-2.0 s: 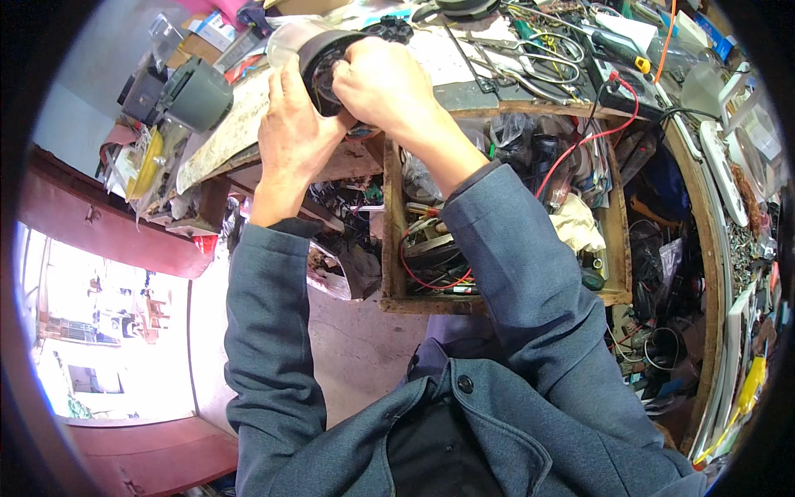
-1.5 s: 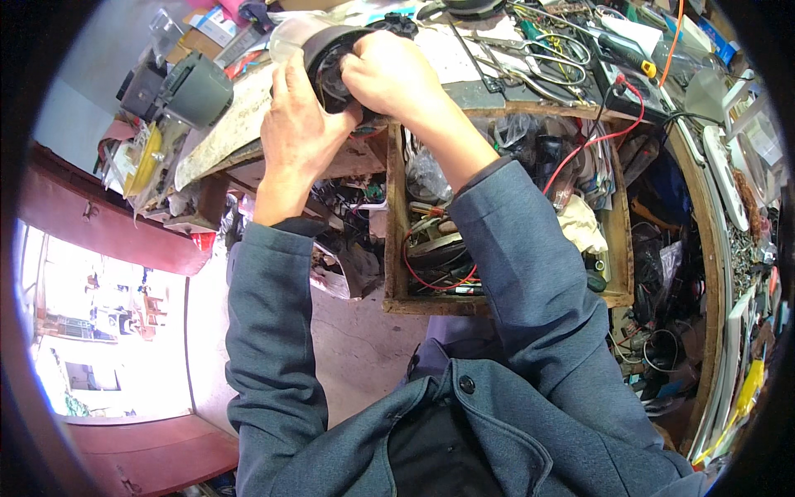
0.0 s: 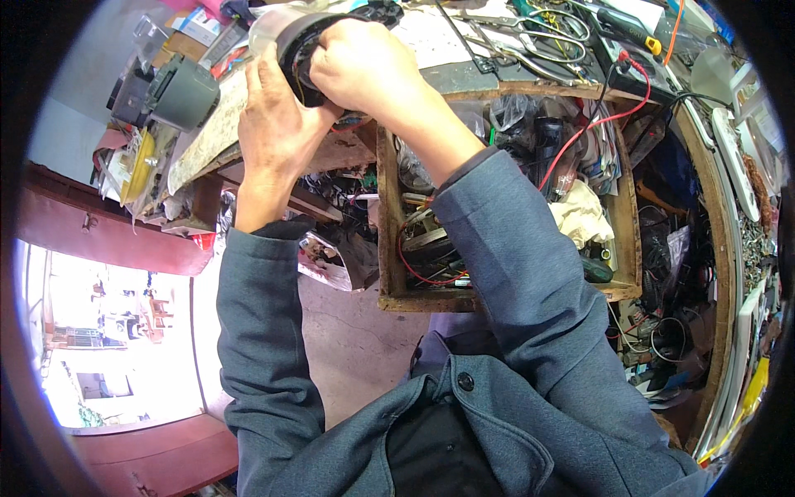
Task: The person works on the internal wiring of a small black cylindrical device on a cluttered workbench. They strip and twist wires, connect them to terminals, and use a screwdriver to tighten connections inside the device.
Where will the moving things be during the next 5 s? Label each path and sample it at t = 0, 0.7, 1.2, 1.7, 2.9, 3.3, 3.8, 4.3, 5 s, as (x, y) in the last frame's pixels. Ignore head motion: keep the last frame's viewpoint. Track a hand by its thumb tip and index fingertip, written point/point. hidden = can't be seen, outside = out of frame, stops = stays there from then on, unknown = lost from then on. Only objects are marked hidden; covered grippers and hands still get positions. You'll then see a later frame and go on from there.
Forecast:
metal tweezers: hidden hidden hidden hidden (312, 71) (333, 64) (331, 62) (330, 88) (362, 43)
left hand: (329, 94)/(274, 39) (330, 89)/(275, 38) (310, 83)/(275, 42) (305, 74)/(273, 43) (280, 74)/(271, 47) (288, 68)/(273, 47) (295, 71)/(269, 54) (296, 83)/(273, 52) (281, 88)/(269, 48)
right hand: (323, 52)/(332, 59) (317, 53)/(330, 54) (330, 65)/(340, 69) (336, 66)/(348, 73) (334, 73)/(326, 72) (337, 76)/(322, 55) (337, 81)/(328, 53) (345, 98)/(322, 77) (335, 68)/(343, 72)

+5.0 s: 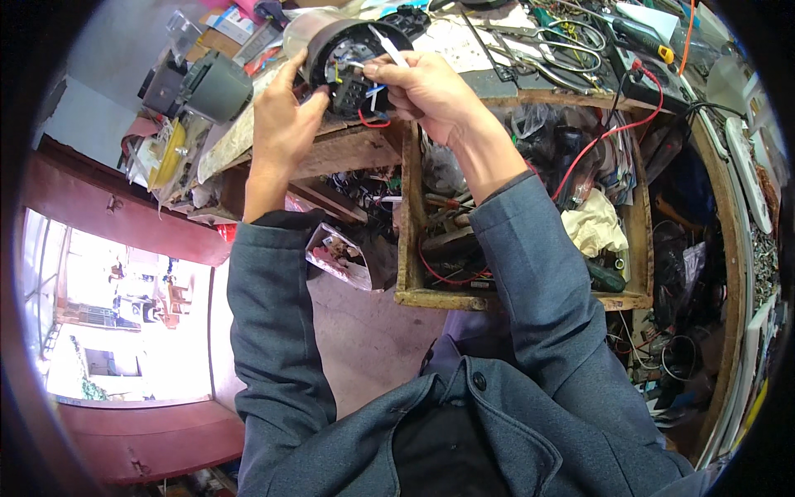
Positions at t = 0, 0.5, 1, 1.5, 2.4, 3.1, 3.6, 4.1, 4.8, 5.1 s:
metal tweezers: (391, 50) (389, 59) (368, 88) (419, 42) (406, 70) (408, 75) (411, 70) (408, 64) (405, 65) (401, 68)
red and white wires with blue sleeve: (373, 122) (373, 122) (373, 122) (373, 122) (373, 122) (373, 122) (373, 122) (373, 122) (376, 137) (368, 144)
left hand: (315, 87)/(305, 49) (323, 86)/(306, 57) (330, 73)/(306, 51) (336, 77)/(309, 54) (336, 80)/(309, 53) (335, 81)/(307, 54) (326, 81)/(306, 55) (348, 110)/(326, 112) (312, 110)/(335, 107) (310, 116)/(338, 104)
right hand: (367, 71)/(373, 75) (366, 81)/(364, 82) (365, 109)/(353, 98) (395, 54)/(395, 60) (390, 87)/(401, 89) (393, 92)/(391, 96) (391, 88)/(395, 88) (393, 79)/(393, 79) (390, 78)/(383, 84) (387, 84)/(388, 89)

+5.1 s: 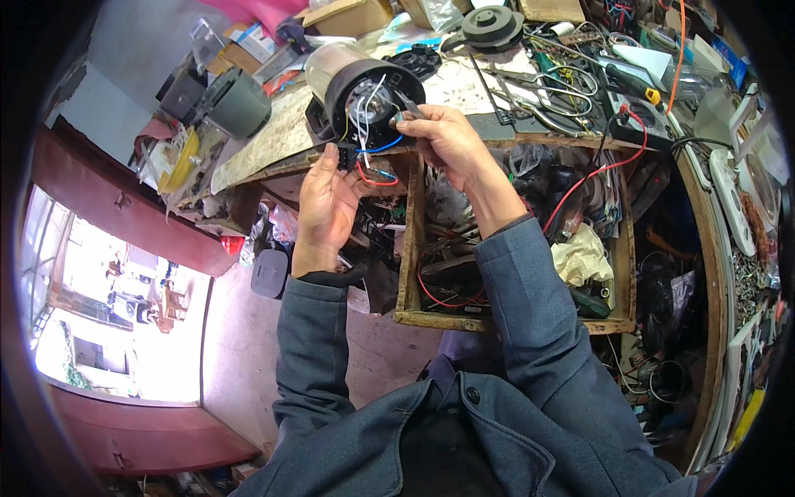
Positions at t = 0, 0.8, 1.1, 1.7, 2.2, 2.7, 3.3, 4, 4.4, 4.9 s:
left hand: (329, 145)/(354, 137) (351, 147)/(363, 147) (383, 149)/(374, 143) (352, 153)/(353, 147) (340, 149)/(358, 151) (349, 149)/(352, 145) (348, 150)/(349, 143) (349, 151)/(360, 149) (372, 166)/(372, 153) (369, 176)/(376, 164)

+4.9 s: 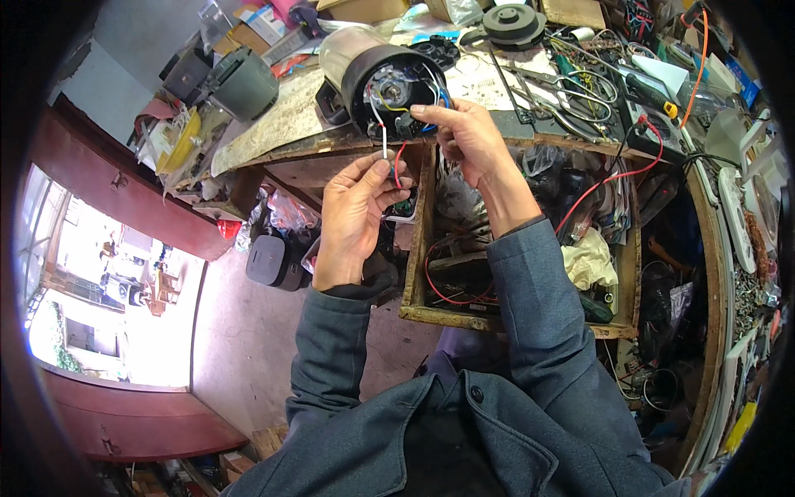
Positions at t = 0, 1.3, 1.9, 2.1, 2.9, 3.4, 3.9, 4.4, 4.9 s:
metal tweezers: (442, 104) (450, 224) hidden hidden hidden hidden hidden hidden hidden
red and white wires with blue sleeve: (391, 168) (409, 155) (412, 151) (419, 158) (422, 159) (426, 157) (426, 157) (420, 161) (418, 157)
left hand: (383, 165)/(391, 153) (401, 154)/(408, 148) (413, 152)/(416, 148) (411, 151)/(415, 151) (409, 151)/(416, 148) (415, 156)/(423, 150) (416, 152)/(420, 151) (409, 153)/(415, 152) (403, 153)/(412, 151)
right hand: (416, 109)/(433, 118) (457, 218)/(470, 218) (423, 165)/(431, 157) (428, 159)/(431, 163) (431, 170)/(429, 177) (434, 166)/(432, 175) (429, 166)/(428, 172) stops

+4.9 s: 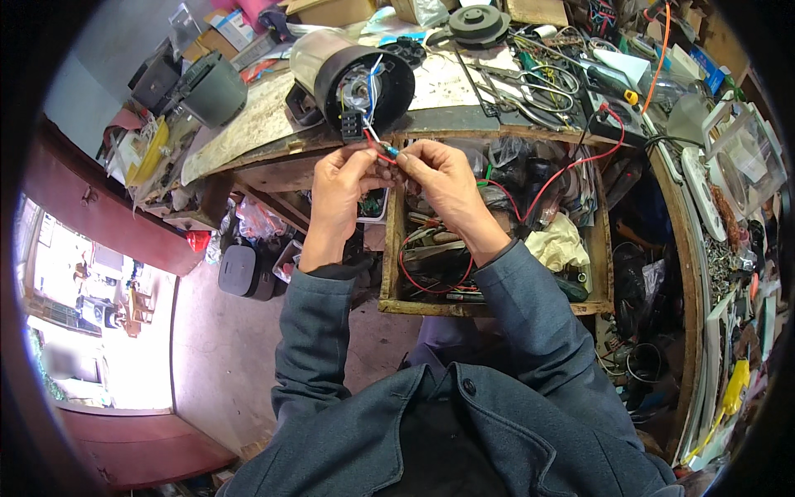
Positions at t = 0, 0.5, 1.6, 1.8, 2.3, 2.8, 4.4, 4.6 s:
right hand: (401, 157)/(397, 166) (396, 164)/(399, 166) (401, 160)/(400, 162) (401, 159)/(399, 161) (401, 157)/(397, 163) (409, 149)/(404, 166) (401, 165)/(411, 174) (401, 163)/(406, 173)

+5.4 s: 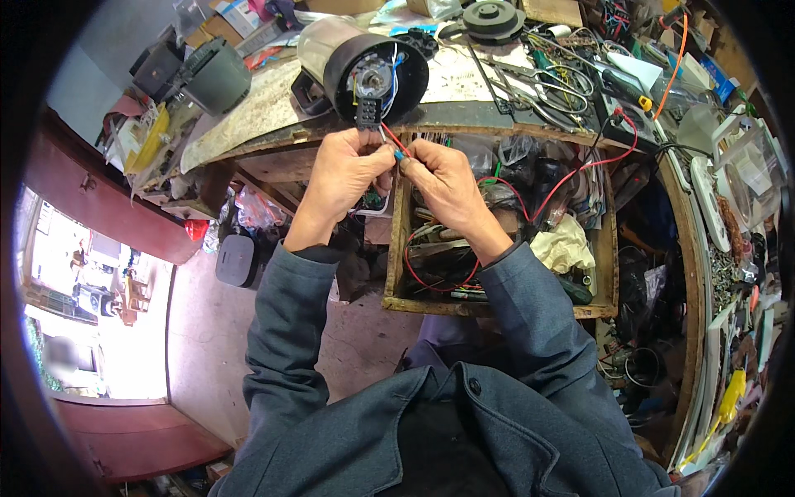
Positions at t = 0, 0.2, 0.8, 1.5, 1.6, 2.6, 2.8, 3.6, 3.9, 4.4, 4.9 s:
right hand: (406, 162)/(410, 171) (405, 164)/(416, 170) (404, 165)/(418, 168) (402, 167)/(414, 171) (403, 166)/(416, 171) (407, 164)/(405, 170) (409, 156)/(402, 165) (405, 158)/(396, 164) (403, 159)/(398, 169) (405, 157)/(407, 172) (406, 157)/(411, 164)

